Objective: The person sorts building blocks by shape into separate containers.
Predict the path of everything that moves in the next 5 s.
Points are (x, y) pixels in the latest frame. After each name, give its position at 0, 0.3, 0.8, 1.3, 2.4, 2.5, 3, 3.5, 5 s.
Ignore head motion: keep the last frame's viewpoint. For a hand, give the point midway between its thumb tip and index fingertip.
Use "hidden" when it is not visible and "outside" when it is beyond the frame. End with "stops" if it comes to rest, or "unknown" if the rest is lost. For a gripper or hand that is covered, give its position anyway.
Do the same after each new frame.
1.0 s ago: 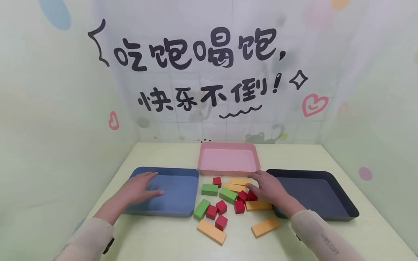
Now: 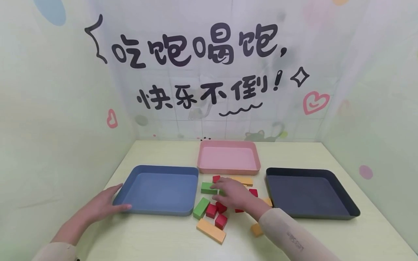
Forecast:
green rectangular block: (201, 207) (201, 207) (201, 207) (203, 206) (198, 187) (194, 184) (160, 194) (156, 205) (156, 205)
right hand: (206, 194) (200, 196) (197, 203) (202, 203) (193, 187) (189, 184) (159, 193) (157, 193) (210, 185)

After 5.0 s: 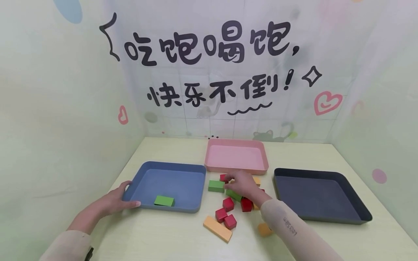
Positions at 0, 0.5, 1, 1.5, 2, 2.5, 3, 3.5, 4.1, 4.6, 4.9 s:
green rectangular block: (216, 186) (216, 186) (215, 188) (217, 186) (213, 176) (198, 178) (180, 184) (171, 194) stops
right hand: (217, 183) (212, 185) (212, 188) (214, 186) (210, 176) (195, 177) (178, 184) (168, 189) (183, 179) (205, 173) (218, 173)

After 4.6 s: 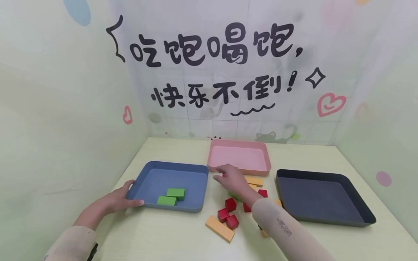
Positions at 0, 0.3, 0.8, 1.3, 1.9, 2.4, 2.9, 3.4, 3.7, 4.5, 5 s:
green rectangular block: (235, 196) (235, 196) (235, 196) (237, 192) (238, 192) (237, 186) (233, 180) (224, 175) (216, 173) (191, 175) (184, 181)
right hand: (208, 173) (221, 173) (235, 184) (233, 193) (234, 192) (233, 186) (229, 180) (219, 175) (211, 173) (188, 175) (184, 175)

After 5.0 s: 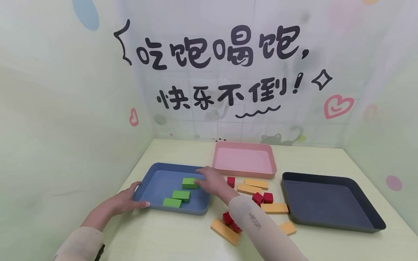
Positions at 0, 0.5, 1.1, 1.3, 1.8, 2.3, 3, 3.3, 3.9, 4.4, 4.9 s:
red cube: (231, 182) (231, 182) (231, 182) (231, 182) (231, 182) (231, 182) (230, 183) (232, 174) (239, 163) (235, 163) (231, 163)
left hand: (139, 192) (139, 192) (163, 175) (181, 171) (207, 170) (209, 173) stops
right hand: (189, 177) (199, 174) (212, 170) (219, 171) (239, 173) (227, 180) (223, 183) (227, 173) (233, 163) (230, 163) (225, 162)

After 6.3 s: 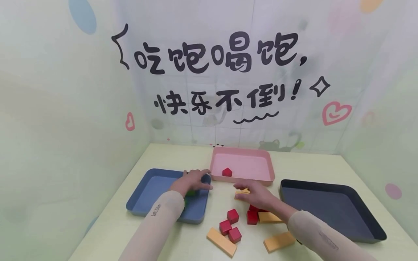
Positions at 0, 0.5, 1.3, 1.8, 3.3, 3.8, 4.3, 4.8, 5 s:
red cube: (233, 216) (233, 216) (232, 216) (232, 211) (241, 181) (244, 169) (242, 167) (239, 168) (238, 169)
right hand: (228, 191) (228, 208) (227, 215) (226, 210) (236, 180) (238, 170) (236, 167) (234, 168) (232, 169)

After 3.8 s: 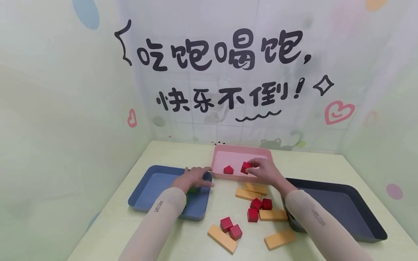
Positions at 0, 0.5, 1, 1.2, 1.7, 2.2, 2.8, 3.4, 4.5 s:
red cube: (246, 167) (244, 165) (241, 166) (239, 167) (238, 172) stops
red cube: (236, 232) (236, 232) (236, 232) (236, 232) (236, 232) (236, 232) (236, 232) (236, 232) (236, 222)
right hand: (240, 168) (238, 165) (235, 166) (234, 167) (233, 168) (234, 172) (231, 205) (229, 229) (230, 220)

